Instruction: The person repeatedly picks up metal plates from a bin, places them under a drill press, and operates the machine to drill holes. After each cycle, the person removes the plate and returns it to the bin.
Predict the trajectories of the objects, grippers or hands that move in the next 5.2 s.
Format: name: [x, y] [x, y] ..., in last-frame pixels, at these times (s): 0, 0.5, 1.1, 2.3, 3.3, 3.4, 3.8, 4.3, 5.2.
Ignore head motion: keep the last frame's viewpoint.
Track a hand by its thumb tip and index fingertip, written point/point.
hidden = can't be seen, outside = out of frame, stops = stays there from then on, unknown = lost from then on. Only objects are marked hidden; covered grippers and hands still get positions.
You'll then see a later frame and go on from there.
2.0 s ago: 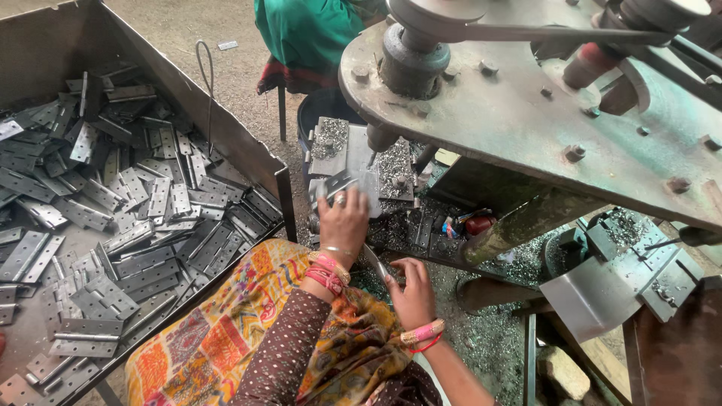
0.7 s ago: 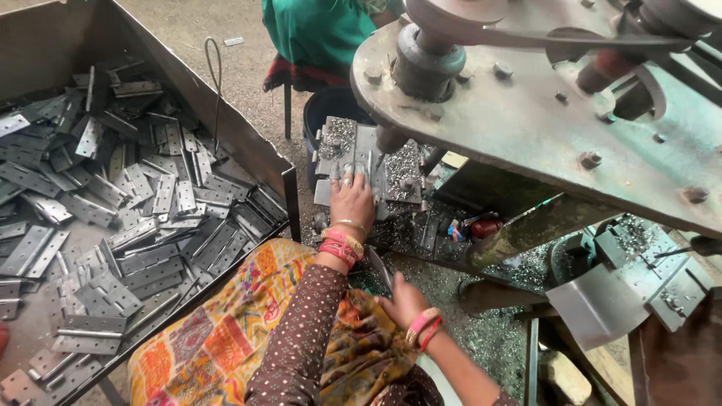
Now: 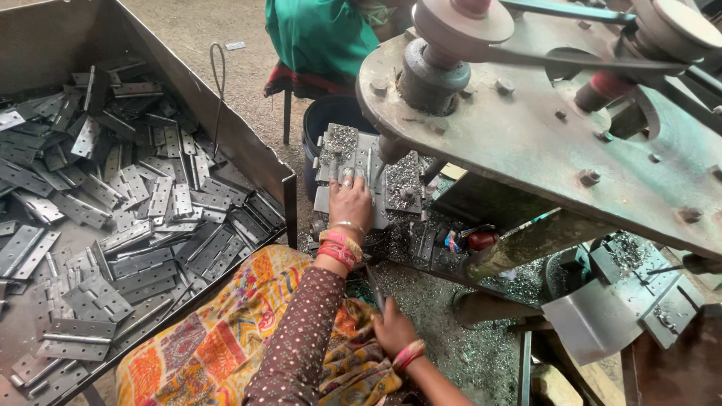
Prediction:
steel hinge plate: [363, 165] [366, 156] [369, 145] [369, 145] [369, 145] [369, 145] [369, 145] [369, 145] hidden
steel hinge plate: hidden hidden hidden [206, 245] [367, 184] [367, 179] [369, 180] [371, 176] [366, 155]
metal drill press lever: [376, 289] [381, 283] [399, 267] [387, 272] [380, 276] [380, 287] [385, 279] [383, 281] [376, 289]
left hand: [363, 195]/[364, 184] [369, 193]/[368, 182] [278, 245]/[278, 228] [210, 254]/[221, 246] [365, 211]/[363, 201] [364, 211]/[363, 203] [367, 207]/[364, 196] [366, 199]/[364, 191] [366, 184]/[366, 177]
right hand: [376, 313]/[386, 305] [380, 310]/[394, 308] [397, 294]/[416, 285] [379, 295]/[400, 287] [377, 300]/[395, 293] [375, 305]/[388, 297] [382, 308]/[400, 295] [380, 306]/[397, 299] [374, 311]/[387, 300]

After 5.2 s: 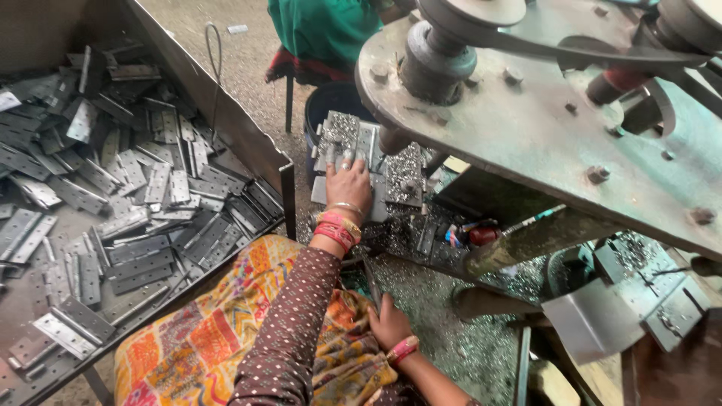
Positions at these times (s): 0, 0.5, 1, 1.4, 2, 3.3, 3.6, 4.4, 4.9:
steel hinge plate: [365, 150] [369, 199] [359, 184] [358, 189] [368, 187] [368, 162] [370, 153] [375, 148] [375, 148]
steel hinge plate: [73, 328] [73, 328] [73, 328] [73, 328] [73, 328] [73, 328] [73, 328] [84, 328] [127, 295]
metal drill press lever: [373, 286] [382, 278] [382, 277] [383, 273] [376, 287] [376, 289] [380, 274] [399, 262] [401, 262]
left hand: [366, 180]/[366, 173] [367, 231]/[363, 218] [378, 200]/[373, 206] [363, 203]/[347, 177] [364, 204]/[362, 190] [368, 197]/[363, 189] [368, 194]/[368, 194] [129, 285]/[101, 282] [128, 304]/[109, 287]
right hand: [370, 308]/[384, 298] [375, 293]/[395, 286] [377, 293]/[391, 287] [377, 292]/[393, 284] [374, 305]/[385, 300] [371, 310]/[383, 302] [378, 305]/[396, 296] [395, 286]/[413, 282] [396, 290]/[412, 287]

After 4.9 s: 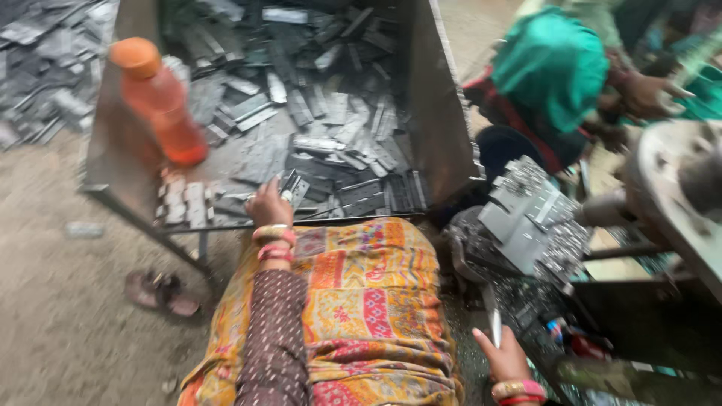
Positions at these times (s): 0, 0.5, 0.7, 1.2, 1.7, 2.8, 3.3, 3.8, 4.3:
steel hinge plate: [289, 188] [532, 215] [534, 237] [543, 234] [547, 230] [557, 214] [559, 207] [548, 278] [534, 224]
metal drill press lever: [493, 312] [476, 312] [476, 314] [468, 312] [467, 314] [459, 317] [463, 316] [484, 312] [484, 309]
left hand: [279, 195]/[277, 175] [496, 218]/[507, 197] [498, 243]/[500, 224] [506, 250]/[507, 241] [513, 245]/[515, 239] [516, 242]/[511, 238] [514, 234]/[511, 232] [511, 277]/[511, 270] [504, 236]/[520, 216]
right hand: [475, 333]/[488, 341] [458, 326]/[477, 334] [460, 326]/[478, 334] [452, 330]/[469, 336] [449, 331]/[467, 340] [444, 336]/[460, 342] [452, 332]/[474, 333] [488, 324]/[514, 318] [486, 324]/[502, 318]

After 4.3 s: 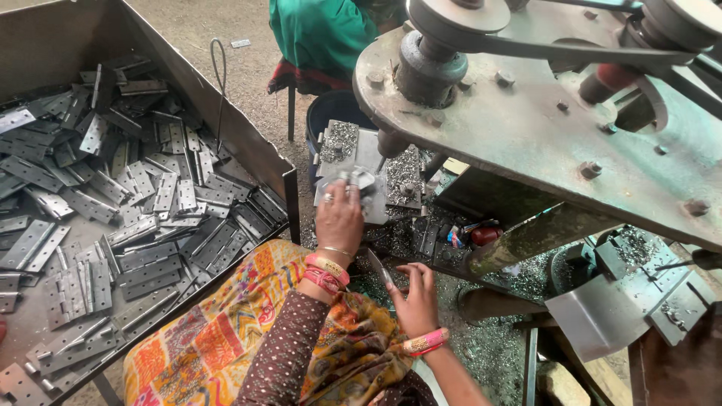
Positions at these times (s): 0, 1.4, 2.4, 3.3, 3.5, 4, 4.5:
steel hinge plate: [352, 184] [140, 247] hidden [149, 260] stops
steel hinge plate: hidden hidden [171, 225] [367, 210] [366, 198] [367, 187] [367, 187]
metal drill press lever: [381, 271] [390, 273] [397, 279] [383, 273] [384, 277] [381, 287] [381, 287]
left hand: [354, 201]/[355, 176] [186, 254]/[165, 235] [158, 235]/[146, 227] [373, 241]/[378, 226] [370, 228]/[371, 208] [367, 215]/[362, 205] [366, 213]/[362, 201]
right hand: [390, 282]/[399, 267] [399, 284]/[402, 273] [405, 278]/[407, 269] [390, 285]/[395, 276] [389, 287]/[394, 278] [377, 307]/[390, 290] [378, 307]/[391, 298]

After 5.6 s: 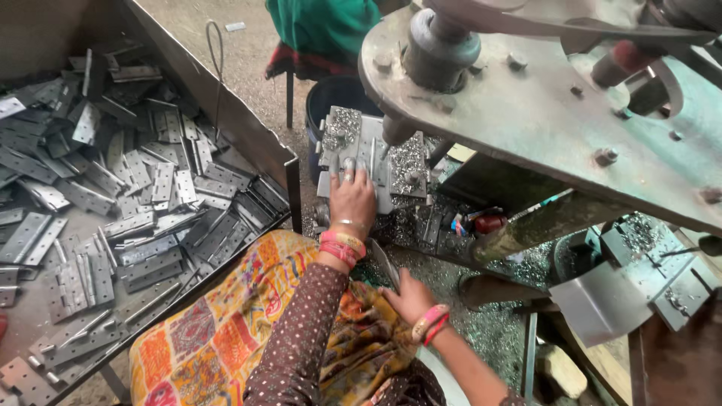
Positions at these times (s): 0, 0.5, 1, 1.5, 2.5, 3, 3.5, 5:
steel hinge plate: [370, 162] [367, 165] [370, 153] [369, 136] [388, 195] [376, 186] [370, 179] [370, 157]
right hand: [383, 298]/[402, 290] [381, 293]/[400, 283] [378, 300]/[392, 288] [375, 300]/[392, 283] [400, 269]/[428, 248] [398, 272]/[421, 250] [388, 282]/[405, 260] [377, 302]/[390, 290]

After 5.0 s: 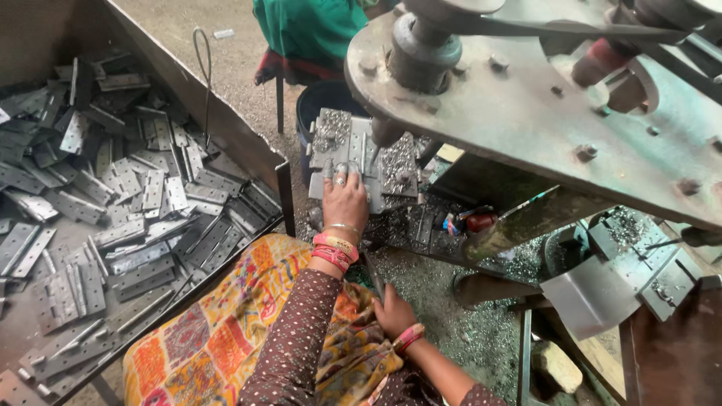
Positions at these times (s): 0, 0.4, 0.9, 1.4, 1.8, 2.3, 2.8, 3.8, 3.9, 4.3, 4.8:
steel hinge plate: [139, 258] [139, 258] [139, 258] [131, 267] [143, 281] [354, 203] [366, 183] [367, 169] [367, 164] stops
steel hinge plate: [362, 158] [362, 146] [364, 140] [364, 140] [364, 140] [364, 140] [364, 140] [364, 140] [364, 140] hidden hidden
metal drill press lever: [375, 279] [377, 277] [389, 265] [388, 264] [393, 268] [382, 260] [387, 262] [379, 281] [379, 279] [382, 271] [382, 267]
left hand: [359, 193]/[357, 185] [362, 182]/[361, 174] [303, 227]/[301, 215] [132, 272]/[131, 252] [156, 279]/[147, 263] [367, 223]/[366, 207] [363, 211]/[361, 201] [366, 192]/[366, 185] [365, 193]/[364, 185] stops
right hand: [372, 302]/[385, 290] [376, 299]/[388, 288] [397, 281]/[407, 267] [400, 267]/[406, 254] [401, 268]/[405, 256] [389, 273]/[396, 258] [387, 274]/[395, 257] [376, 298]/[386, 287] [375, 299]/[387, 287] [379, 294]/[394, 287] [379, 294]/[398, 284]

